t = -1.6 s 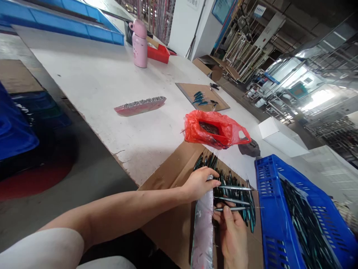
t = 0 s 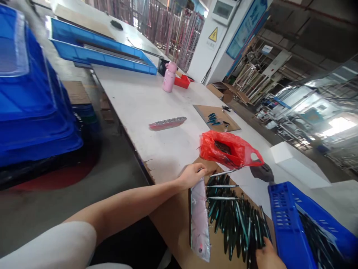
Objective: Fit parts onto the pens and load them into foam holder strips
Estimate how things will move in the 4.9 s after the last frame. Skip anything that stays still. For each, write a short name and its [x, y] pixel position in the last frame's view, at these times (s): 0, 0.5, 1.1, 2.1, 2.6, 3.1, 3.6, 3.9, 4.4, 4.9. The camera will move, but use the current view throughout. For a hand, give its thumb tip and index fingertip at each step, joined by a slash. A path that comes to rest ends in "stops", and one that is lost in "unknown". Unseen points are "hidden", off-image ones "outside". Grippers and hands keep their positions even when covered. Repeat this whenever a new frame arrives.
metallic teal pen: hidden [258, 220] [271, 251] [230, 221] [228, 218] [225, 217] [225, 218] [225, 218] [225, 218] [229, 214]
right hand: [261, 248]/[262, 238] [256, 228]/[258, 230] [262, 243]/[259, 238] [222, 215]/[221, 215] [222, 212]/[222, 212] [221, 212]/[220, 207] [221, 211]/[220, 206] stops

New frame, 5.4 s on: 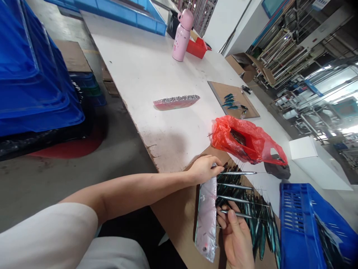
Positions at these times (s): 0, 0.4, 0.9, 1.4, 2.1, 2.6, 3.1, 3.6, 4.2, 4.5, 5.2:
pink foil-wrapped foam holder strip: [206, 218] [206, 218] [206, 218] [206, 218] [205, 218] [205, 219] [206, 218] [206, 218] [215, 219] [217, 231] [217, 233]
metallic teal pen: [234, 200] [234, 199] [234, 199] [234, 199] [232, 199] [233, 200] [233, 199] [233, 199] [243, 209] [247, 222] [248, 217]
metallic teal pen: [237, 214] [235, 212] [238, 214] [235, 211] [237, 213] [235, 212] [235, 212] [237, 216] [243, 250] [243, 250] [243, 242]
left hand: [223, 168]/[223, 167] [222, 168]/[222, 168] [222, 168]/[222, 168] [222, 168]/[221, 168] [222, 168]/[222, 168] [222, 168]/[222, 168] [223, 169]/[222, 168] [223, 169]/[222, 167] [225, 189]/[223, 183] [233, 232]/[226, 202] [222, 227]/[222, 211]
right hand: [231, 210]/[229, 202] [232, 210]/[229, 202] [230, 210]/[231, 201] [231, 209]/[229, 204] [229, 209]/[229, 203] [231, 209]/[227, 204] [230, 209]/[227, 205] [231, 212]/[224, 207] [244, 241]/[233, 222] [241, 242]/[230, 222] [242, 239]/[236, 224]

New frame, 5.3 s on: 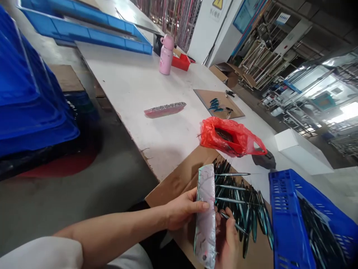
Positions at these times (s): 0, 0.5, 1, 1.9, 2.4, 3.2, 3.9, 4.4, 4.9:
metallic teal pen: [230, 200] [227, 198] [229, 204] [228, 202] [227, 202] [230, 205] [231, 194] [234, 208] [226, 199]
metallic teal pen: [233, 223] [231, 223] [230, 222] [229, 221] [230, 223] [239, 228] [235, 209] [237, 225] [230, 213]
metallic teal pen: hidden hidden hidden hidden hidden hidden hidden [252, 240] [243, 236]
left hand: [209, 209]/[211, 199] [210, 215]/[212, 197] [211, 217]/[214, 200] [211, 214]/[213, 198] [211, 214]/[213, 198] [213, 218]/[214, 201] [209, 206]/[212, 199] [206, 208]/[214, 205] [207, 224]/[211, 207]
right hand: [232, 220]/[227, 210] [233, 224]/[227, 213] [231, 223]/[223, 212] [231, 221]/[223, 213] [231, 223]/[223, 211] [229, 223]/[227, 220] [237, 233]/[232, 220] [248, 244]/[250, 240] unknown

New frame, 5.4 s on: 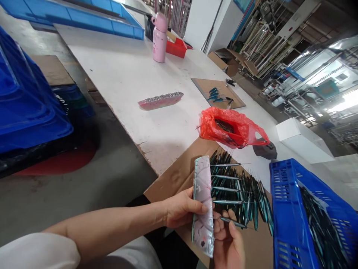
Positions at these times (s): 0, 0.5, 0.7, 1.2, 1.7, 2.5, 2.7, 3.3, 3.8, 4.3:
pink foil-wrapped foam holder strip: [202, 205] [201, 204] [202, 205] [202, 205] [203, 207] [206, 207] [204, 203] [202, 197] stops
metallic teal pen: [226, 189] [224, 187] [224, 188] [224, 188] [228, 192] [231, 193] [228, 186] [224, 176] [221, 174] [219, 171]
metallic teal pen: [228, 202] [226, 200] [226, 200] [226, 201] [229, 205] [233, 207] [231, 199] [227, 189] [226, 186] [224, 183]
metallic teal pen: [233, 222] [230, 221] [230, 222] [231, 222] [234, 225] [236, 225] [234, 217] [236, 204] [235, 201] [235, 197]
metallic teal pen: hidden hidden hidden hidden hidden hidden hidden hidden [243, 181] [281, 209]
left hand: [209, 214]/[211, 201] [208, 214]/[211, 201] [208, 214]/[211, 202] [208, 215]/[211, 201] [211, 218]/[215, 203] [213, 218]/[217, 201] [209, 211]/[214, 198] [206, 204]/[209, 194] [204, 203]/[208, 190] [203, 202]/[207, 182]
right hand: [232, 221]/[231, 214] [230, 220]/[228, 212] [229, 220]/[227, 212] [230, 221]/[228, 212] [231, 226]/[230, 218] [232, 224]/[231, 217] [237, 230]/[232, 214] [242, 201]/[246, 193] [238, 182]/[238, 179] [268, 218]/[266, 213]

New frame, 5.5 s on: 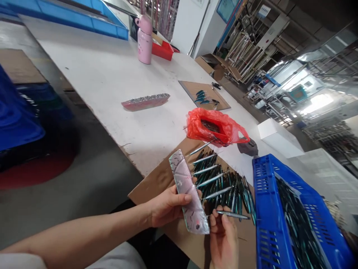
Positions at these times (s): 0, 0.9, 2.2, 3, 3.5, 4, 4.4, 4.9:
pink foil-wrapped foam holder strip: [189, 192] [189, 193] [189, 194] [188, 194] [187, 192] [192, 202] [201, 211] [197, 195]
metallic teal pen: [205, 170] [206, 172] [207, 174] [208, 174] [207, 166] [221, 176] [227, 185] [222, 179]
metallic teal pen: [210, 181] [211, 183] [212, 185] [213, 186] [212, 179] [229, 192] [236, 201] [230, 194]
metallic teal pen: [218, 193] [217, 195] [218, 198] [219, 199] [221, 191] [244, 211] [248, 220] [241, 212]
metallic teal pen: [233, 215] [226, 215] [228, 218] [228, 219] [227, 209] [252, 237] [255, 246] [253, 237]
left hand: [190, 199]/[194, 181] [193, 202]/[195, 185] [194, 205]/[197, 188] [194, 206]/[197, 189] [191, 202]/[198, 186] [199, 221]/[206, 194] [207, 232]/[213, 202] [201, 218]/[209, 196]
right hand: [226, 214]/[225, 209] [221, 217]/[221, 211] [219, 220]/[219, 214] [218, 222]/[218, 216] [221, 221]/[216, 205] [230, 236]/[222, 211] [231, 224]/[222, 215] unknown

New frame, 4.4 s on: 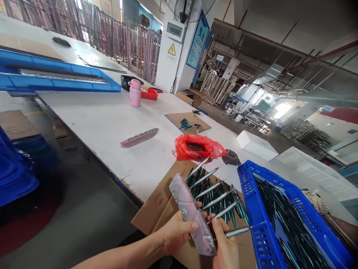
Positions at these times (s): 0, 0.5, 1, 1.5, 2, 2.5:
pink foil-wrapped foam holder strip: [192, 214] [189, 205] [210, 206] outside outside outside
metallic teal pen: [208, 190] [206, 188] [224, 181] outside outside outside
metallic teal pen: [216, 200] [213, 198] [233, 193] outside hidden outside
metallic teal pen: [225, 211] [222, 208] [244, 206] outside hidden outside
metallic teal pen: [235, 232] [232, 225] [257, 229] hidden hidden outside
left hand: [197, 228]/[202, 207] [194, 221]/[199, 203] [215, 217]/[219, 202] outside outside outside

